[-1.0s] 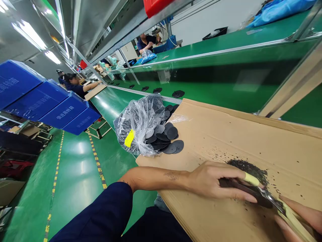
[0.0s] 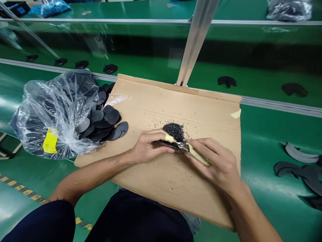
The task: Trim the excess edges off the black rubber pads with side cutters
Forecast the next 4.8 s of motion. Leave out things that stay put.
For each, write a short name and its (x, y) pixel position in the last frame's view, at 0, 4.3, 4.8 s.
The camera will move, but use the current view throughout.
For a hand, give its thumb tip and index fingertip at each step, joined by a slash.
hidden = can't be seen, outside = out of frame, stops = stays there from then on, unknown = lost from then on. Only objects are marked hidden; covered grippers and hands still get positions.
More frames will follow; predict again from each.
stack of black rubber pads: (171, 145) (179, 138) (177, 141)
left hand: (176, 151)/(176, 143) (176, 143)/(177, 132) (176, 146)/(176, 135)

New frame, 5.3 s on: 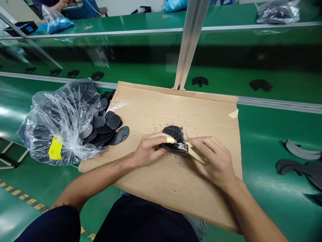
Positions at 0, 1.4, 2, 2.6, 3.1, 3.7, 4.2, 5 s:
yellow-handled side cutters: (193, 152) (195, 149) (207, 135) (209, 139) (212, 135) stops
stack of black rubber pads: (174, 148) (174, 149) (171, 131) (155, 80) (153, 80) (145, 77) stops
stack of black rubber pads: (200, 81) (200, 81) (200, 81) (200, 81) (200, 81) (210, 91) (221, 103) (210, 139)
left hand: (171, 145)/(176, 142) (173, 149)/(177, 144) (164, 128)/(170, 129) (158, 79)/(157, 73) (154, 72)/(152, 70) (208, 90)/(207, 84) (208, 96)/(210, 101) (127, 121)/(122, 116)
right hand: (192, 148)/(186, 142) (195, 146)/(190, 143) (201, 134)/(205, 127) (205, 137)/(206, 132) (203, 140)/(206, 135) (203, 139)/(205, 134) (211, 133)/(228, 113) (196, 137)/(197, 136)

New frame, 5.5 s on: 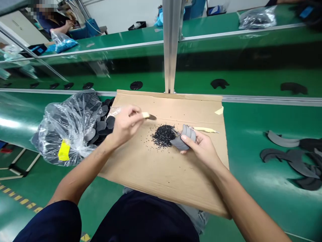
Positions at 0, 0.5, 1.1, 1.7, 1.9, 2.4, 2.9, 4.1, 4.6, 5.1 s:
yellow-handled side cutters: (201, 130) (201, 130) (201, 130) (201, 130) (201, 130) (201, 130) (201, 130) (201, 130) (201, 130) (193, 130)
stack of black rubber pads: (184, 138) (176, 143) (173, 143) (172, 145) (171, 145) (170, 143) (166, 145) (167, 148) (164, 141) (162, 134)
oval black rubber pad: (150, 117) (168, 142) hidden hidden hidden hidden hidden hidden hidden hidden
left hand: (144, 117)/(146, 116) (163, 139)/(170, 139) (167, 139)/(169, 130) (168, 141)/(170, 133) (168, 140)/(171, 133) (169, 144)/(171, 136) (168, 146)/(172, 138) (167, 147)/(172, 141) (167, 142)/(170, 135) (163, 132)/(164, 128)
right hand: (180, 135)/(180, 134) (174, 140)/(174, 138) (171, 141)/(173, 140) (169, 142)/(170, 142) (170, 141)/(171, 143) (171, 143)/(169, 143) (172, 148)/(165, 143) (175, 150)/(165, 143) (175, 144)/(174, 133) (189, 130)/(187, 125)

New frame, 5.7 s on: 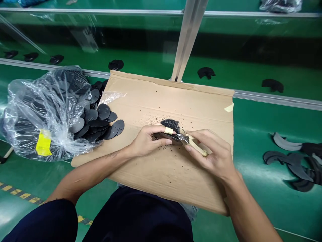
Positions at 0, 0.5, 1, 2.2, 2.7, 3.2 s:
stack of black rubber pads: (169, 138) (168, 138) (167, 137) (171, 144) stops
left hand: (173, 141)/(176, 133) (174, 142)/(176, 135) (169, 136)/(176, 134) (165, 137)/(174, 137) (166, 140)/(175, 139) (168, 141)/(175, 139)
right hand: (187, 143)/(185, 135) (188, 144)/(186, 135) (185, 141)/(186, 133) (188, 141)/(186, 136) (189, 139)/(186, 137) (193, 138)/(189, 137)

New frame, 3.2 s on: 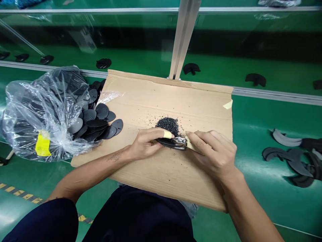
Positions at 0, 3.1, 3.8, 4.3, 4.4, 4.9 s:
yellow-handled side cutters: (191, 143) (206, 125) stops
stack of black rubber pads: (171, 143) (165, 122) (154, 63) (138, 64) stops
stack of black rubber pads: (191, 68) (191, 68) (191, 68) (185, 99) (184, 106) (176, 147)
left hand: (167, 139)/(173, 136) (163, 116)/(166, 115) (158, 58)/(156, 54) unknown
right hand: (192, 135)/(187, 135) (191, 133)/(186, 129) (196, 135)/(190, 137) (196, 136)/(189, 137) (196, 135)/(190, 135) (177, 147)/(171, 136)

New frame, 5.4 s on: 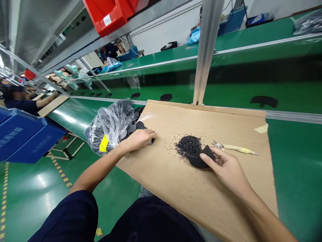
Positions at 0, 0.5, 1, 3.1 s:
stack of black rubber pads: (200, 157) (196, 164) (196, 165) (196, 161)
oval black rubber pad: (150, 140) (195, 154) hidden hidden
left hand: (150, 137)/(151, 141) (194, 154)/(190, 152) (191, 156)/(195, 146) (192, 158)/(192, 153)
right hand: (198, 152)/(198, 152) (197, 160)/(196, 161) (195, 155)/(196, 161) (195, 160)/(188, 157)

